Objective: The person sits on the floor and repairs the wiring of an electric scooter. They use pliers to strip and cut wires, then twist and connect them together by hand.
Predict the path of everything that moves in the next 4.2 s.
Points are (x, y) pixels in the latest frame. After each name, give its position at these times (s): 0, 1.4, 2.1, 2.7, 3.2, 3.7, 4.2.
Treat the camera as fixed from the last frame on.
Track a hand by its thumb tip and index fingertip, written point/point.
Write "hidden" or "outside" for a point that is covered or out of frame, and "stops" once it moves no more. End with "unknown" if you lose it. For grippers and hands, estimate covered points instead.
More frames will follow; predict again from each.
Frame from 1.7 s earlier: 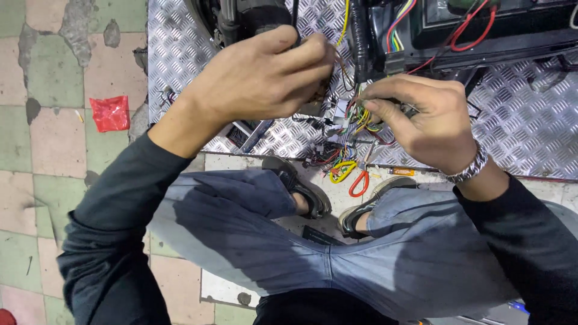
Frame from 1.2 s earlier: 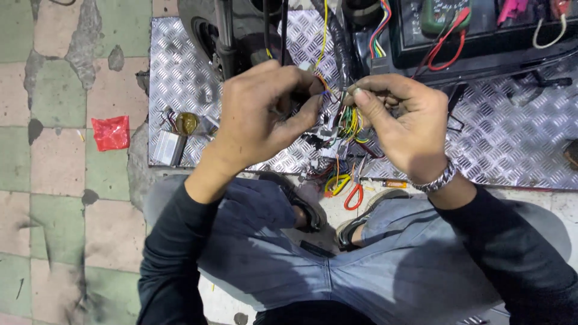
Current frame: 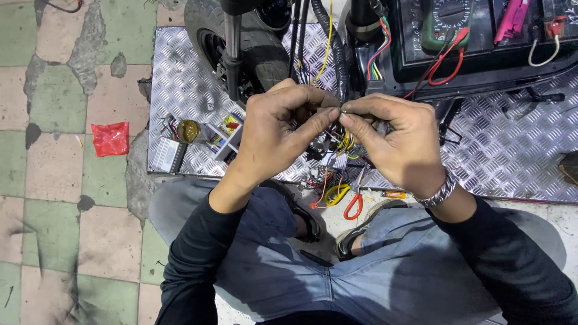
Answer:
left hand: (332, 115)/(332, 104) (332, 124)/(336, 108) (336, 131)/(339, 99) (334, 119)/(335, 83) (331, 113)/(328, 84) (334, 120)/(348, 94) (343, 134)/(348, 109)
right hand: (345, 123)/(345, 111) (351, 114)/(353, 102) (350, 121)/(347, 109) (350, 111)/(354, 98) (347, 118)/(350, 101) (351, 127)/(360, 96) (348, 128)/(358, 98)

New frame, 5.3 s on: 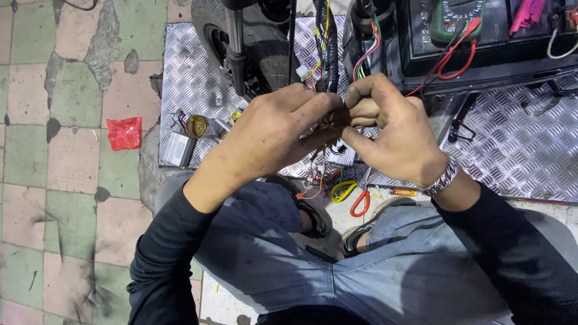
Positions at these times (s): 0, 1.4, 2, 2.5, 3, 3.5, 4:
bundle of multicoloured scooter wires: (335, 125) (322, 130) (329, 133) (321, 138) (319, 140) (317, 143) (313, 141)
left hand: (332, 134)/(333, 110) (316, 122)/(322, 106) (311, 131)/(322, 113) (313, 135)/(311, 126) (314, 144)/(308, 137) (308, 143)/(308, 148) (305, 143)/(302, 132)
right hand: (352, 134)/(352, 98) (334, 130)/(332, 100) (340, 130)/(342, 106) (331, 137)/(324, 128) (329, 144)/(326, 138) (323, 143)/(317, 137) (323, 143)/(318, 136)

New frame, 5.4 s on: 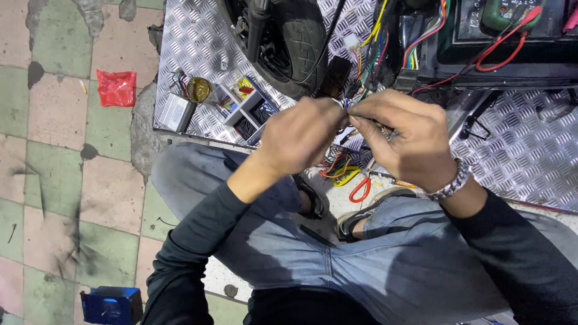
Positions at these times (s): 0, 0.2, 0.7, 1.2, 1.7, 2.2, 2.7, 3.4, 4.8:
left hand: (343, 119)/(340, 105) (337, 116)/(341, 118) (341, 122)/(341, 118) (350, 127)/(349, 117) (352, 119)/(346, 110) (349, 118)/(345, 109) (353, 125)/(348, 111) (353, 115)/(345, 102) (356, 111)/(355, 99)
right hand: (356, 123)/(355, 113) (355, 118)/(353, 110) (362, 124)/(360, 113) (362, 124)/(363, 115) (357, 116)/(355, 113) (364, 110)/(363, 117) (363, 114)/(370, 101) (361, 111)/(357, 110) (361, 102)/(367, 91)

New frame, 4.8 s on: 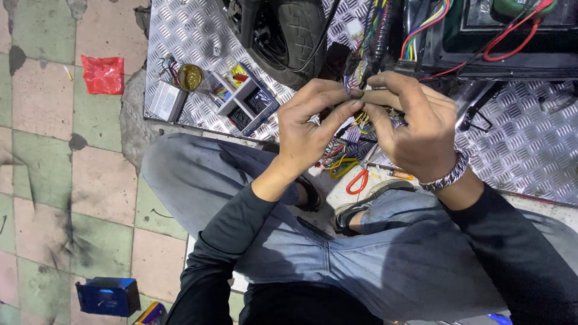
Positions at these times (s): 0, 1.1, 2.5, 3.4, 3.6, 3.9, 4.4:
bundle of multicoloured scooter wires: (357, 103) (356, 104) (355, 104) (369, 91) stops
right hand: (365, 94)/(372, 82) (364, 96)/(371, 91) (361, 99)/(362, 98) (358, 66)/(367, 49) stops

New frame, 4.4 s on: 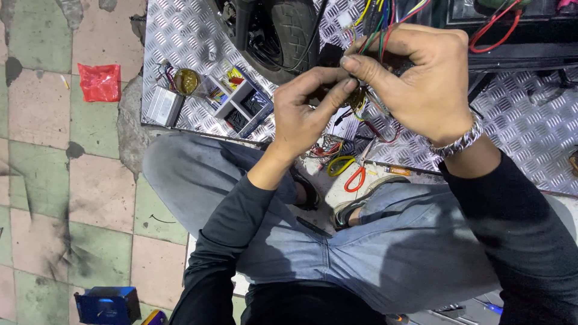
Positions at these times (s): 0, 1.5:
bundle of multicoloured scooter wires: (360, 87) (369, 97)
left hand: (352, 88)/(350, 77) (326, 106)/(325, 101)
right hand: (350, 63)/(356, 48) (383, 165)/(377, 160)

